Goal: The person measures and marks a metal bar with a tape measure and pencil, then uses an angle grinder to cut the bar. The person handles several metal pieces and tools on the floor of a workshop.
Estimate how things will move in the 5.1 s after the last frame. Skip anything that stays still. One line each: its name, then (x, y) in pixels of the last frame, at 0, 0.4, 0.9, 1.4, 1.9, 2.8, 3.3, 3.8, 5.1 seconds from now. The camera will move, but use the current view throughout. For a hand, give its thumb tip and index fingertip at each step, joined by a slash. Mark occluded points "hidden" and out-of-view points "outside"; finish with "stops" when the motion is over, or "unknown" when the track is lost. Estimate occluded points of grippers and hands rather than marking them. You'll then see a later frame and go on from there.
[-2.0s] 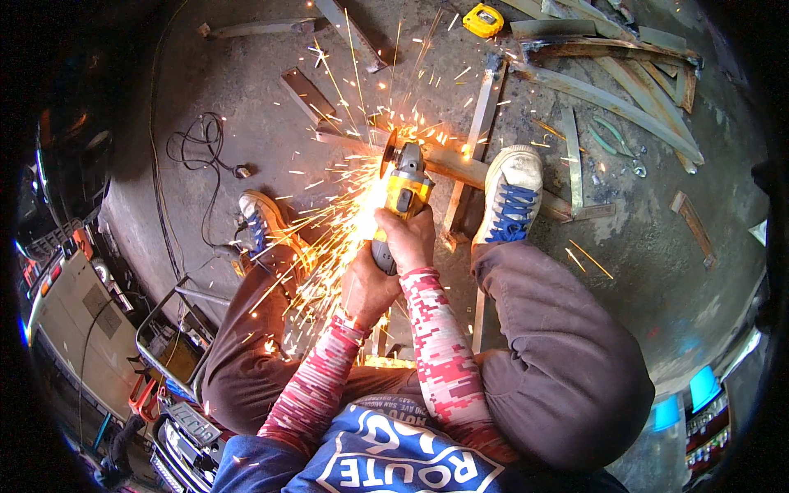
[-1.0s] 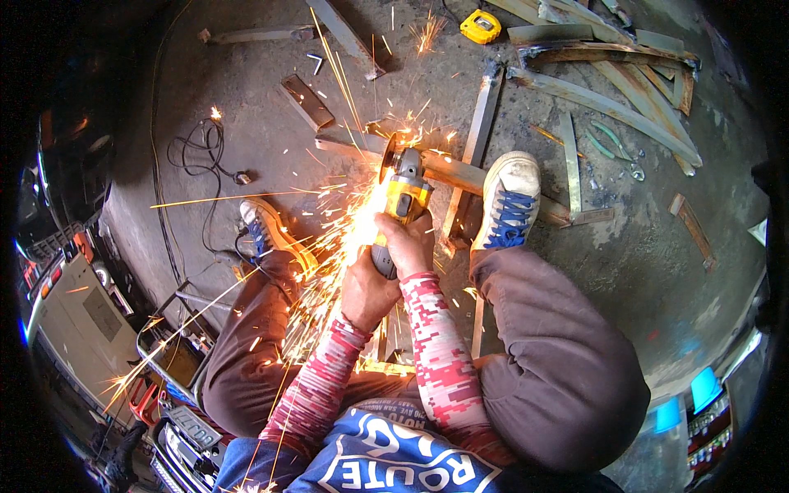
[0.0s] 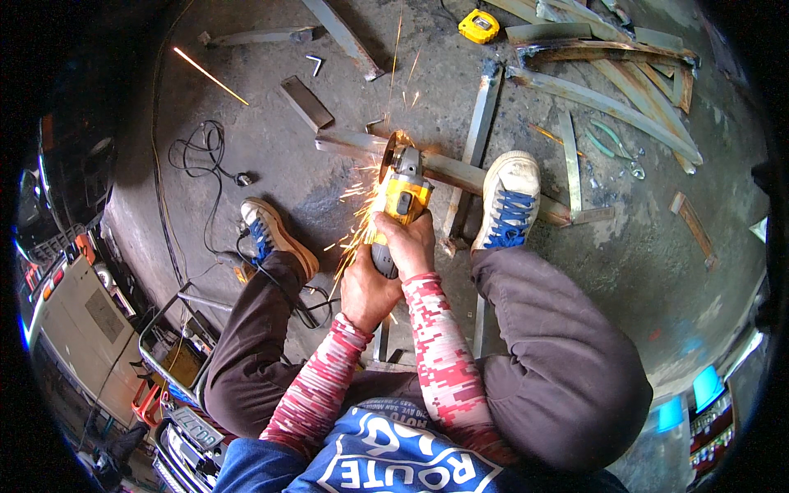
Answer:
yellow angle grinder: (403, 198) (404, 194) (402, 198) (402, 197) (402, 192) (400, 191) (361, 209) (339, 203) (307, 185)
left hand: (411, 270)/(374, 253) (413, 268)/(376, 249) (410, 270)/(375, 253) (410, 269)/(374, 254) (407, 268)/(373, 250) (405, 265)/(370, 248) (387, 277)/(351, 268) (363, 246)/(348, 238) (281, 258)/(279, 243)
right hand: (377, 212)/(399, 211) (380, 213)/(399, 204) (381, 213)/(394, 205) (378, 213)/(398, 206) (379, 208)/(396, 202) (375, 206)/(392, 204) (345, 217)/(365, 212) (347, 231)/(362, 218) (345, 235)/(351, 237)

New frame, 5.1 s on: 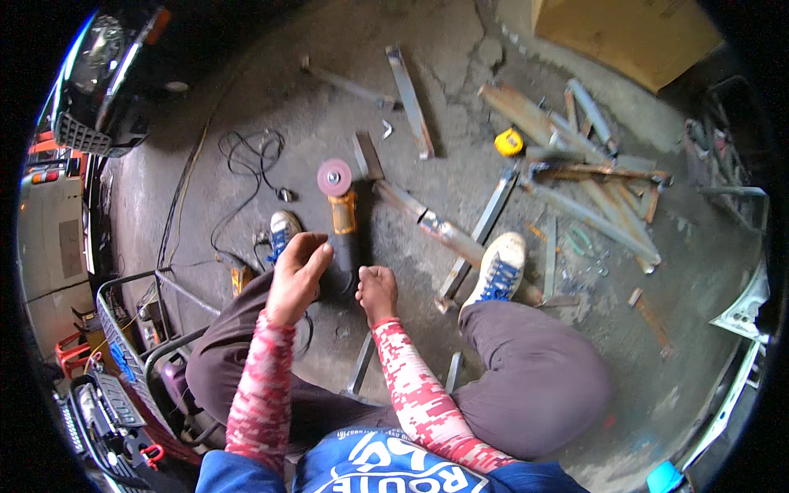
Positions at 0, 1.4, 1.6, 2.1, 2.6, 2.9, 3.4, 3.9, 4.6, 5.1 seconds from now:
rusty angle iron bar: (466, 246) (490, 260) (484, 258) (493, 166) (440, 72) stops
left hand: (327, 248)/(325, 240) (301, 331)/(295, 292) (302, 334)/(295, 293) (294, 335)/(285, 295) (313, 335)/(300, 296) (343, 300)/(330, 266) (380, 271)/(362, 244) (363, 302)/(346, 271) (348, 319)/(331, 288) (345, 315)/(325, 284)
right hand: (361, 267)/(364, 272) (494, 279)/(505, 255) (494, 276)/(504, 264) (477, 180)/(492, 175) (465, 184)/(479, 155) (535, 282)/(551, 244) (577, 263)/(581, 245) (543, 261)/(552, 238) (526, 265)/(540, 239) (533, 263)/(546, 238)

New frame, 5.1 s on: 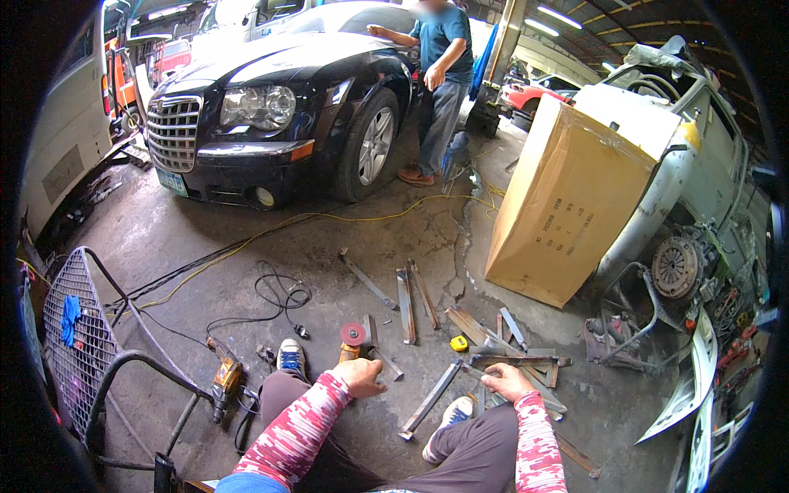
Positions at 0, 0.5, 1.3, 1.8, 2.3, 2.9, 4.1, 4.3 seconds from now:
flat gray metal strip: (480, 398) (480, 398) (480, 398) (480, 398) (480, 398) (482, 393) (476, 371) hidden
orange pencil: (475, 398) (475, 398) (475, 398) (475, 398) (475, 398) (475, 398) (396, 393) (370, 403)
left hand: (386, 389)/(371, 374) (389, 389)/(377, 371) (396, 401)/(387, 384) (361, 395)/(353, 382) (342, 388)/(342, 384) (449, 405)/(446, 404) (418, 387)/(419, 389) (388, 407)/(389, 407)
right hand: (482, 379)/(486, 373) (486, 381)/(491, 374) (485, 394)/(488, 390) (531, 386)/(531, 386) (477, 433)/(487, 432) (470, 430)/(480, 426) (457, 405)/(463, 407) (456, 423)/(469, 422)

